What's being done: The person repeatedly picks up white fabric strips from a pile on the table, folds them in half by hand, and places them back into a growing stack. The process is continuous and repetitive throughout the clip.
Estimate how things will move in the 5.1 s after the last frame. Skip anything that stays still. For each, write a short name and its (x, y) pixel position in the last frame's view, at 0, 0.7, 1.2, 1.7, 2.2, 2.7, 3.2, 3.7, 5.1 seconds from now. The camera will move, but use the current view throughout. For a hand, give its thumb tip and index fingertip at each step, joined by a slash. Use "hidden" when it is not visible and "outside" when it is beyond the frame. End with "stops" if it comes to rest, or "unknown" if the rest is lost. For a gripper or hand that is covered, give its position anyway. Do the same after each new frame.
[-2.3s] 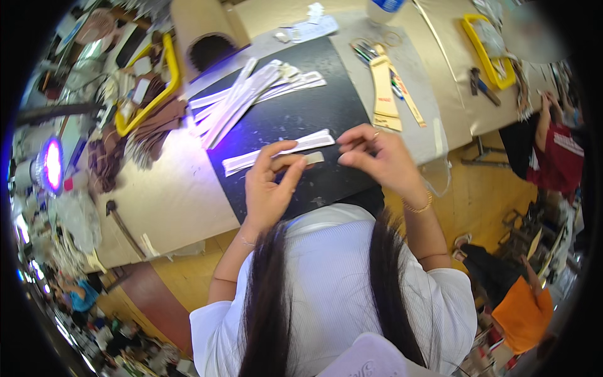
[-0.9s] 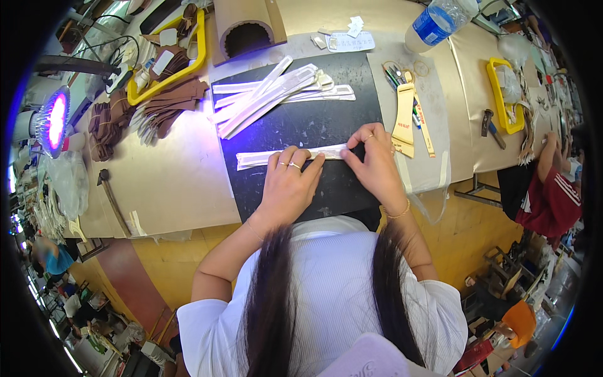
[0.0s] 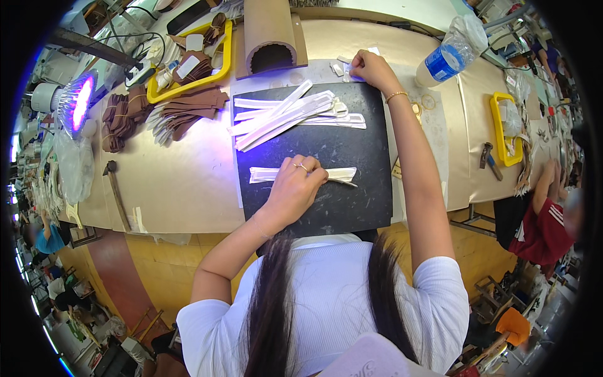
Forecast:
white fabric strip: (303, 174) (283, 116) (286, 122) stops
small beige adhesive patch: hidden (351, 70) (360, 147) (348, 148) (347, 148) (340, 165) (340, 163) (323, 171) (328, 172)
left hand: (323, 181)/(322, 177) (294, 119)/(293, 101) (333, 169)/(334, 151) (333, 168)/(340, 150) (334, 174)/(342, 151) (330, 168)/(335, 160) (330, 163)/(336, 161) (311, 161)/(314, 162) (320, 198)/(326, 176)
right hand: (348, 74)/(353, 68) (354, 68)/(358, 66) (363, 151)/(366, 149) (344, 165)/(349, 157) (344, 164)/(351, 159) (345, 172)/(347, 169) (346, 174)/(341, 165) (365, 162)/(360, 155) (338, 171)/(344, 176)

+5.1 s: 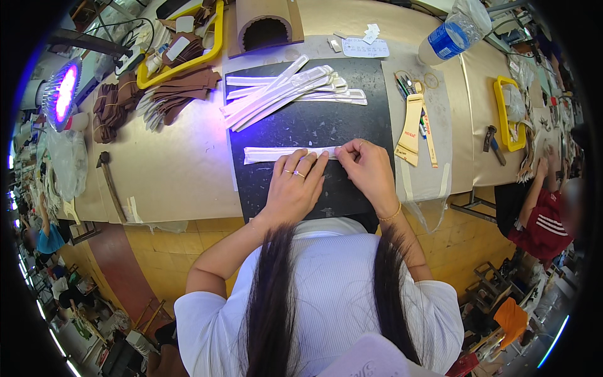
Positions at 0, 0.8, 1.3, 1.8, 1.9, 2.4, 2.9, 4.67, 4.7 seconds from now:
white fabric strip: (298, 153) (301, 153) (301, 144) (275, 103) stops
small beige adhesive patch: hidden (367, 141) (372, 140) (356, 141) (356, 139) (367, 132) hidden (342, 169) (342, 171)
left hand: (320, 179)/(325, 156) (319, 158)/(323, 146) (310, 148)/(308, 142) (348, 146)/(353, 138) (349, 143)/(356, 133) (351, 145)/(364, 129) (329, 139)/(336, 128) (333, 167)/(339, 141) (333, 170)/(341, 142)
right hand: (338, 150)/(344, 155) (365, 145)/(365, 137) (372, 143)/(373, 138) (360, 149)/(367, 149) (354, 149)/(361, 146) (359, 144)/(363, 140) (344, 152)/(346, 148) (431, 187)/(431, 191) (422, 181)/(422, 181)

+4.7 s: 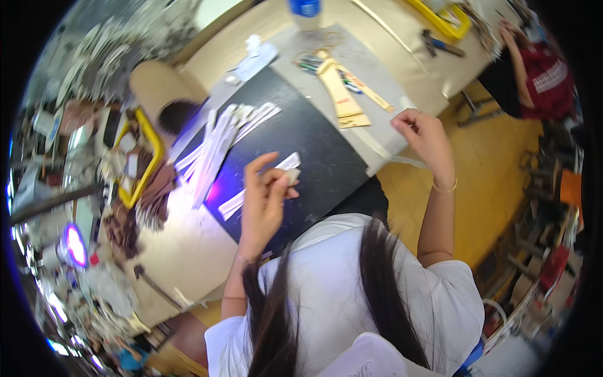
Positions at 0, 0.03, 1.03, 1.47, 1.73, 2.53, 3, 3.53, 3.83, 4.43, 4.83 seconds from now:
white fabric strip: (260, 185) (260, 185) (257, 186) (257, 187) (259, 186) (260, 183) (259, 184) (219, 178) (211, 157) (212, 169) (212, 169)
small beige adhesive patch: (292, 176) (292, 178) (280, 169) (281, 170) (283, 169) (289, 164) hidden hidden hidden hidden hidden
left hand: (283, 179)/(273, 156) (285, 182)/(275, 156) (288, 195)/(281, 182) (291, 192)/(280, 172) (290, 190)/(281, 172) (280, 172)/(277, 173) (282, 173)/(278, 170) (234, 169)/(230, 165) (221, 150)/(211, 142) (267, 177)/(261, 168) (276, 183)/(268, 172)
right hand: (397, 128)/(402, 131) (378, 131)/(381, 130) (280, 160)/(291, 162) (281, 159)/(292, 163) (289, 158)/(299, 149) (243, 73)/(237, 69) (242, 80)/(240, 73) (242, 77)/(240, 76) (238, 70)/(242, 73) stops

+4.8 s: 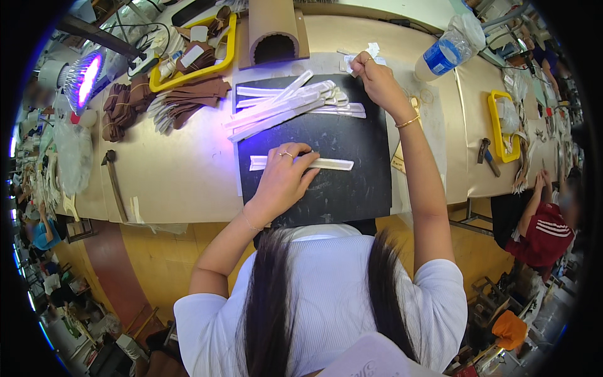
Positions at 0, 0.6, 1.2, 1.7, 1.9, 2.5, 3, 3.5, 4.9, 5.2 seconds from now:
white fabric strip: (302, 162) (301, 168) (300, 169) (302, 168) (301, 169) (301, 168) (274, 114) (273, 121) stops
small beige adhesive patch: (351, 66) (330, 164) (327, 166) (331, 165) (331, 166) hidden hidden hidden hidden hidden
small beige adhesive patch: hidden hidden hidden hidden hidden hidden (346, 63) (327, 100) (327, 132) (329, 136)
left hand: (315, 171)/(315, 158) (314, 182)/(316, 172) (321, 190)/(323, 169) (320, 179)/(321, 162) (320, 174)/(319, 164) (315, 168)/(310, 163) (288, 119)/(284, 100) (322, 124)/(316, 113) (326, 147)/(326, 141) (327, 151)/(327, 147)
right hand: (355, 64)/(356, 66) (339, 159)/(339, 159) (333, 163)/(336, 163) (357, 153)/(362, 151) (367, 115)/(371, 114) (338, 73)/(336, 68) (343, 58)/(344, 60) (336, 89)/(332, 82) (335, 145)/(340, 137) (341, 145)/(343, 141)

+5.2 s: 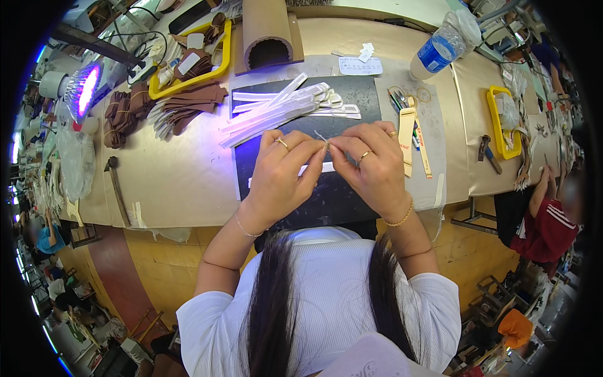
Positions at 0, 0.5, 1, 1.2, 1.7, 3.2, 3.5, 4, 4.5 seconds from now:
white fabric strip: (300, 171) (300, 171) (300, 171) (300, 171) (295, 172) (298, 172) (296, 173) (298, 179) (300, 183)
small beige adhesive patch: (322, 138) (403, 117) (405, 134) (383, 134) (332, 165) (328, 167) (322, 170) (326, 168) (331, 171)
left hand: (321, 152)/(321, 149) (321, 66)/(316, 66) (344, 73)/(337, 63) (329, 131)/(328, 117) (314, 199)/(313, 177) (319, 192)/(318, 171) (311, 175)/(308, 162) (319, 178)/(318, 174) (321, 183)/(318, 177)
right hand: (335, 146)/(336, 142) (408, 122)/(410, 125) (407, 129)/(406, 138) (381, 124)/(377, 127) (332, 162)/(329, 142) (347, 161)/(348, 145) (337, 170)/(338, 164) (332, 178)/(332, 172) (343, 168)/(346, 165)

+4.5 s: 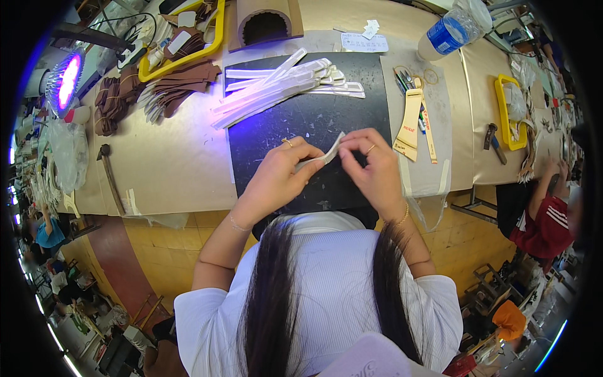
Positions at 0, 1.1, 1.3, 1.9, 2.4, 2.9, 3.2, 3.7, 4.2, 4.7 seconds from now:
white fabric strip: (299, 166) (295, 116) (293, 128) (297, 133) (298, 135) (298, 135) (298, 137) (297, 137) (298, 143) (287, 141)
small beige adhesive patch: (332, 154) (316, 107) (314, 112) (315, 113) (314, 113) (316, 115) (316, 116) (311, 120) (321, 132) (312, 139)
left hand: (321, 167)/(318, 160) (298, 117)/(298, 111) (307, 125)/(305, 120) (311, 132)/(308, 125) (312, 133)/(310, 125) (313, 128)/(312, 126) (314, 136)/(312, 128) (309, 132)/(308, 130) (305, 141)/(304, 138) (288, 117)/(283, 105)
right hand: (345, 151)/(348, 147) (325, 121)/(323, 113) (320, 125)/(320, 116) (324, 130)/(325, 122) (325, 131)/(325, 123) (326, 129)/(326, 122) (325, 133)/(326, 125) (322, 132)/(321, 126) (363, 115)/(360, 113) (371, 123)/(375, 127)

